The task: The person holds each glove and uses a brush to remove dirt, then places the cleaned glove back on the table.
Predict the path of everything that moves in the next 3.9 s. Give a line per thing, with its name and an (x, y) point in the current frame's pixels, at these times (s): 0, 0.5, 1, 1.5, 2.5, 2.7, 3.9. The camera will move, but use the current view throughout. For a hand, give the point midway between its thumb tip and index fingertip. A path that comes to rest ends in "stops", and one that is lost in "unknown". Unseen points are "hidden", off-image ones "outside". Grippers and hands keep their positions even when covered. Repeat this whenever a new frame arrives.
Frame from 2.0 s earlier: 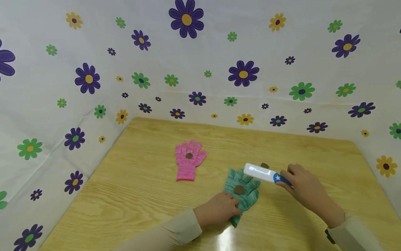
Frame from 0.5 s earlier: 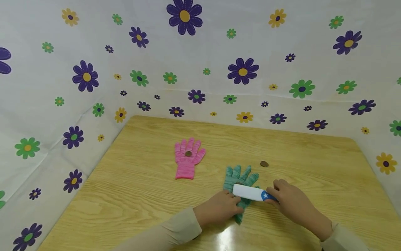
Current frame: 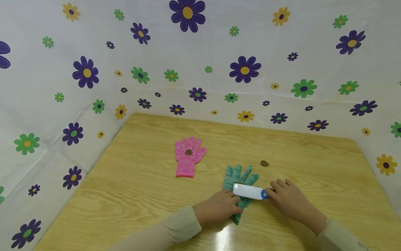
white scrub brush with blue handle: (255, 192) (278, 161) (252, 194) (257, 176) (263, 180) (273, 166) (268, 170)
right hand: (256, 191) (271, 168) (254, 193) (256, 177) (262, 183) (268, 174) (267, 172)

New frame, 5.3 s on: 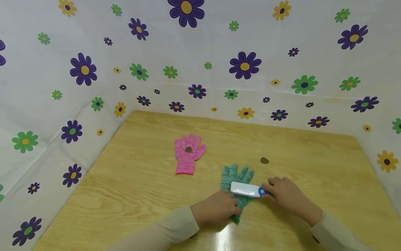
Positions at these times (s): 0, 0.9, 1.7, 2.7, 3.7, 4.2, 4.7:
white scrub brush with blue handle: (252, 190) (256, 181) (262, 174) (251, 183) (252, 186) (268, 165) (255, 181)
right hand: (255, 188) (257, 184) (260, 177) (251, 184) (255, 186) (264, 173) (256, 183)

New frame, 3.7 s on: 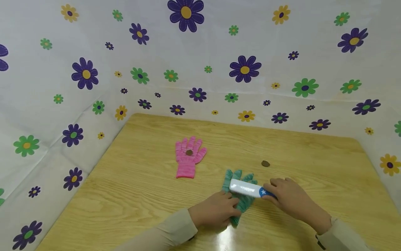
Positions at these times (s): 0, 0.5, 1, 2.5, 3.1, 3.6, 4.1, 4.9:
white scrub brush with blue handle: (253, 190) (269, 169) (256, 184) (262, 174) (264, 176) (251, 195) (260, 177) (261, 178)
right hand: (256, 190) (265, 176) (257, 186) (262, 178) (261, 179) (254, 191) (261, 180) (260, 182)

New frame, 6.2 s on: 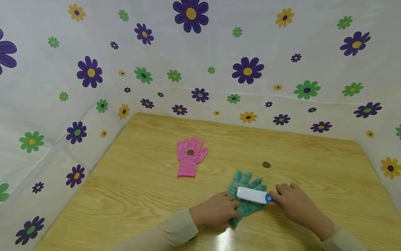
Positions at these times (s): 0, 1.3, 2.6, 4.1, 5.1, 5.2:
white scrub brush with blue handle: (259, 197) (256, 183) (257, 179) (249, 193) stops
teal knit glove: (244, 197) (235, 190) (236, 190) stops
right hand: (259, 197) (256, 185) (256, 182) (251, 193) stops

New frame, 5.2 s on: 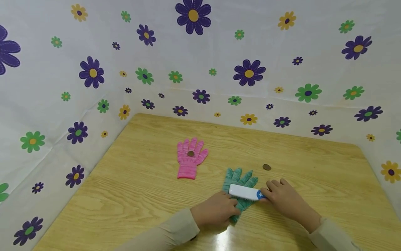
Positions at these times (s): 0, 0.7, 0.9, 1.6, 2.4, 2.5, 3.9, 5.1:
white scrub brush with blue handle: (251, 194) (258, 181) (266, 173) (256, 187) (252, 195) (253, 196) (256, 184) (248, 199)
right hand: (252, 193) (259, 182) (265, 177) (257, 188) (254, 194) (254, 196) (256, 187) (249, 196)

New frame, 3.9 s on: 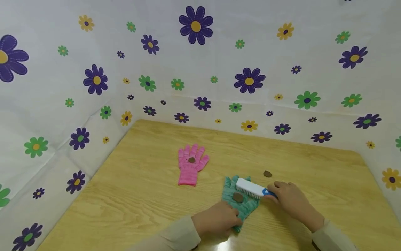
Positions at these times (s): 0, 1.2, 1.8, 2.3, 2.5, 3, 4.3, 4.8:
white scrub brush with blue handle: (258, 190) (249, 205) (263, 181) (257, 193) (264, 181) (252, 202) (253, 197) (270, 170)
right hand: (258, 193) (251, 203) (262, 187) (257, 195) (263, 186) (253, 200) (253, 198) (266, 176)

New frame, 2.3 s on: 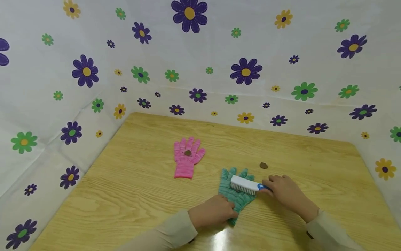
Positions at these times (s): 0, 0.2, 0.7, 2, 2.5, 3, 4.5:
white scrub brush with blue handle: (253, 185) (259, 174) (248, 194) (249, 190) (266, 163) (252, 193) (257, 178)
right hand: (253, 187) (258, 179) (249, 192) (249, 191) (262, 169) (253, 194) (258, 181)

